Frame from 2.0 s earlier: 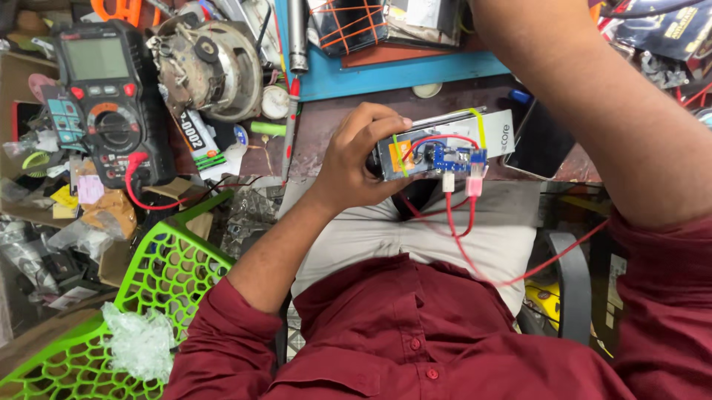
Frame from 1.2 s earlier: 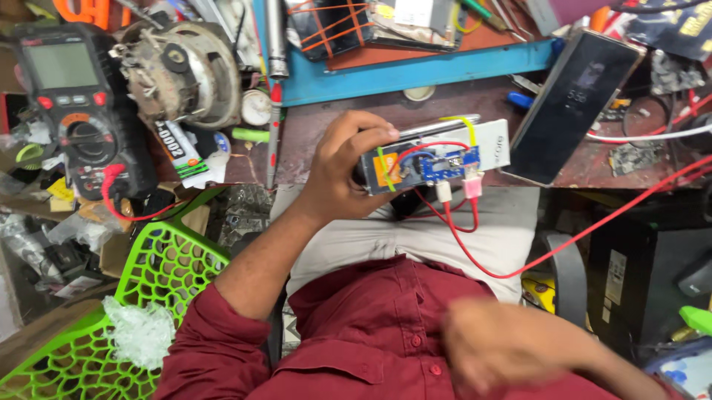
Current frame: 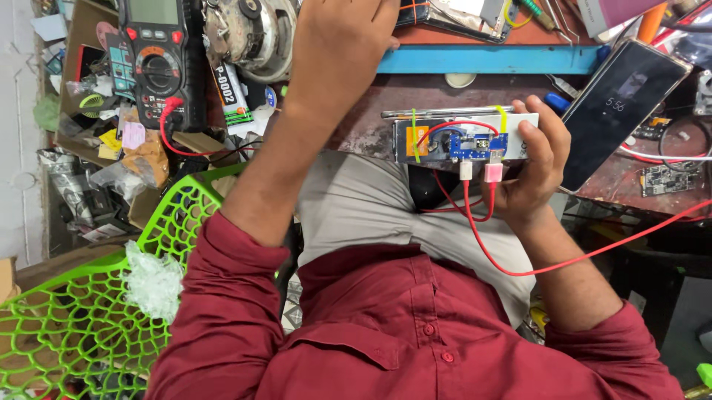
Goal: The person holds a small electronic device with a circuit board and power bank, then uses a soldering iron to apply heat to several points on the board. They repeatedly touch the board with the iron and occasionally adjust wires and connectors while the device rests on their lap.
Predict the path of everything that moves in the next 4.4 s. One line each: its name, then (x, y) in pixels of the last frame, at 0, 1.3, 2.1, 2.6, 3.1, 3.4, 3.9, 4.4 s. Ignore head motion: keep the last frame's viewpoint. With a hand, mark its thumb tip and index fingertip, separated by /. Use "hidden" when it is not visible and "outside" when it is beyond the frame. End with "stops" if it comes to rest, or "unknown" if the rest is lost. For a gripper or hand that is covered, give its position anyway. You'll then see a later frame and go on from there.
power bank pack with blue circuit board and red cables: (462, 138) (446, 147) (447, 147) (472, 144) (479, 135) (482, 134) (473, 141) (463, 141)
right hand: (480, 151)/(524, 119) (463, 164)/(505, 133) (456, 167)/(505, 135) (500, 170)/(512, 136) (479, 155)/(493, 146) (480, 152)/(494, 149) (520, 157)/(534, 161) (486, 175)/(505, 180)

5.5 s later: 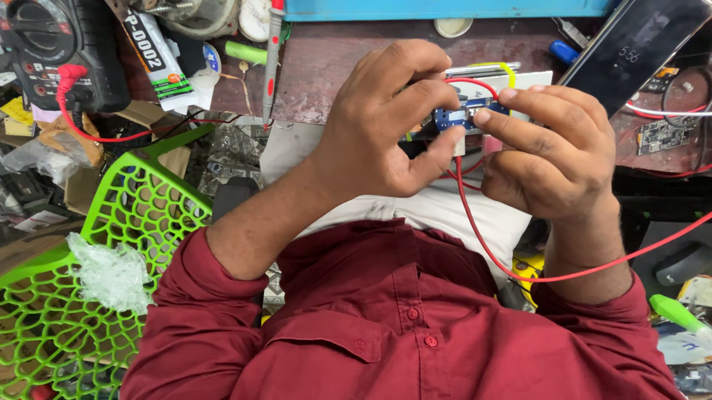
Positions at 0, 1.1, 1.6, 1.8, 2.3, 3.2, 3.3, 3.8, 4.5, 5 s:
power bank pack with blue circuit board and red cables: (467, 98) (469, 106) (468, 110) (472, 111) (474, 112) (470, 113) stops
left hand: (453, 129)/(446, 103) (458, 128)/(444, 98) (462, 146)/(455, 110) (464, 142)/(456, 112) (464, 144)/(455, 113) (463, 143)/(455, 113) (463, 143)/(455, 113) (461, 142)/(452, 111) (459, 142)/(447, 118) (461, 145)/(442, 125)
right hand: (480, 147)/(498, 152) (516, 141)/(542, 138) (515, 127)/(530, 128) (513, 124)/(529, 122) (509, 130)/(522, 127) (510, 134)/(513, 127) (510, 134)/(515, 127) (510, 131)/(517, 119) (514, 127)/(520, 120) (507, 127)/(519, 119)

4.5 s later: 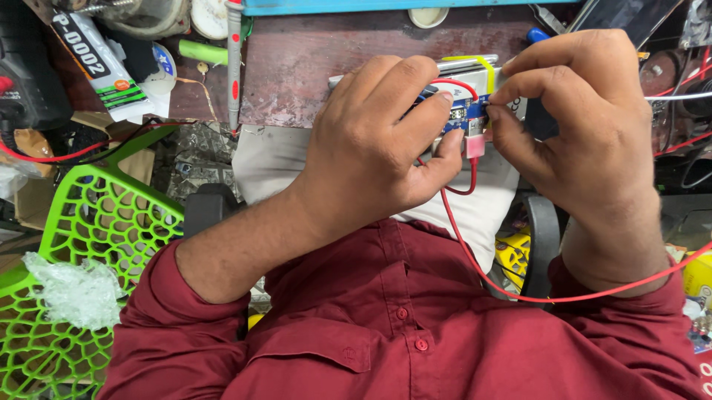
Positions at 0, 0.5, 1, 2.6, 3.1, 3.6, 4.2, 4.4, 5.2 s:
power bank pack with blue circuit board and red cables: (461, 98) (460, 99) (461, 102) (460, 112) (457, 109) (446, 110) (454, 112) (457, 109) (460, 103)
black smartphone: (625, 17) (625, 17) (625, 17) (694, 98) (693, 86) (692, 57) stops
left hand: (452, 134)/(438, 108) (454, 137)/(433, 117) (455, 136)/(438, 113) (438, 144)/(437, 112) (439, 138)/(433, 113) (444, 138)/(423, 112) (445, 143)/(427, 112) (448, 141)/(427, 115) (453, 140)/(430, 114)
right hand: (508, 113)/(516, 106) (500, 113)/(515, 104) (492, 112)/(506, 106) (634, 99)/(683, 94) unknown

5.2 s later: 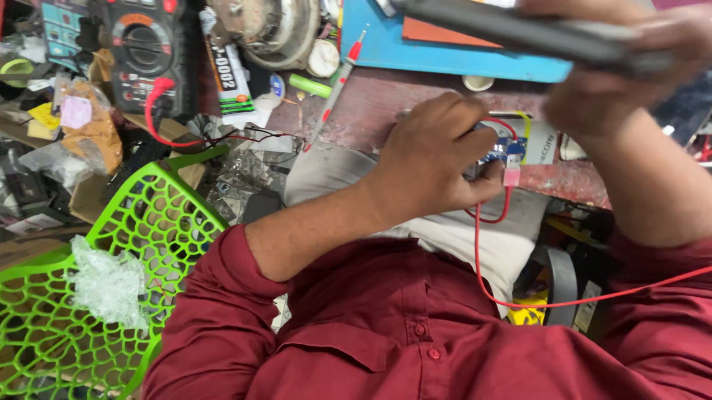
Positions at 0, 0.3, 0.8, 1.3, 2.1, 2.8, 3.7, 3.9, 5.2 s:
gray cordless soldering iron: (534, 36) (686, 98) (646, 162) (637, 164) (637, 130) (639, 150) (639, 139) (637, 146) (630, 144)
right hand: (550, 44)/(604, 9) (672, 148)/outside (673, 184)/outside (668, 181)/(707, 171) (672, 154)/(702, 136) (645, 162)/(669, 140) (656, 162)/(659, 131) (644, 167)/(654, 136) (606, 150)/(619, 130)

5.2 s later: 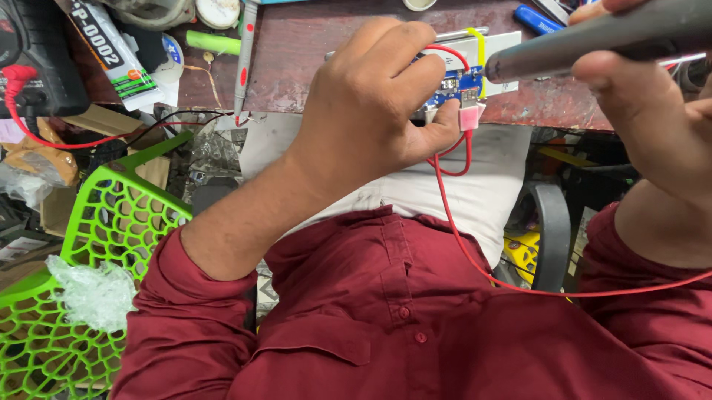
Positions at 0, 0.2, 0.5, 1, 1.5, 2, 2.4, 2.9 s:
power bank pack with blue circuit board and red cables: (456, 71) (458, 71) (456, 71) (458, 70) (447, 69) (440, 71) stops
gray cordless soldering iron: (606, 42) (602, 49) (595, 47) (603, 47) (584, 57) (570, 65) stops
left hand: (448, 107)/(422, 85) (447, 103)/(426, 84) (442, 104)/(427, 85) (445, 107)/(425, 86) (453, 113)/(428, 56) (406, 109)/(397, 73) (404, 100)/(398, 79) (405, 99)/(400, 76)
right hand: (577, 56)/(592, 26) (578, 72)/(606, 39) (591, 72)/(610, 37) (603, 62)/(636, 13) (620, 77)/(637, 71) (484, 103)/(537, 60) stops

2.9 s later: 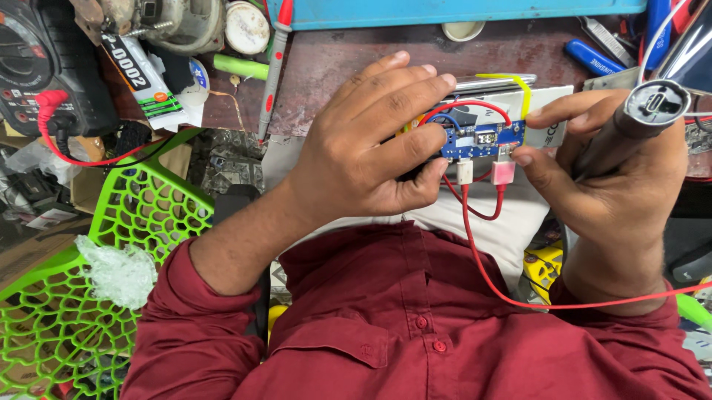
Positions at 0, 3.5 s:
power bank pack with blue circuit board and red cables: (478, 124) (467, 113)
gray cordless soldering iron: (627, 131) (634, 85)
left hand: (437, 154)/(434, 133) outside
right hand: (525, 156)/(589, 119) (543, 112)/(599, 84)

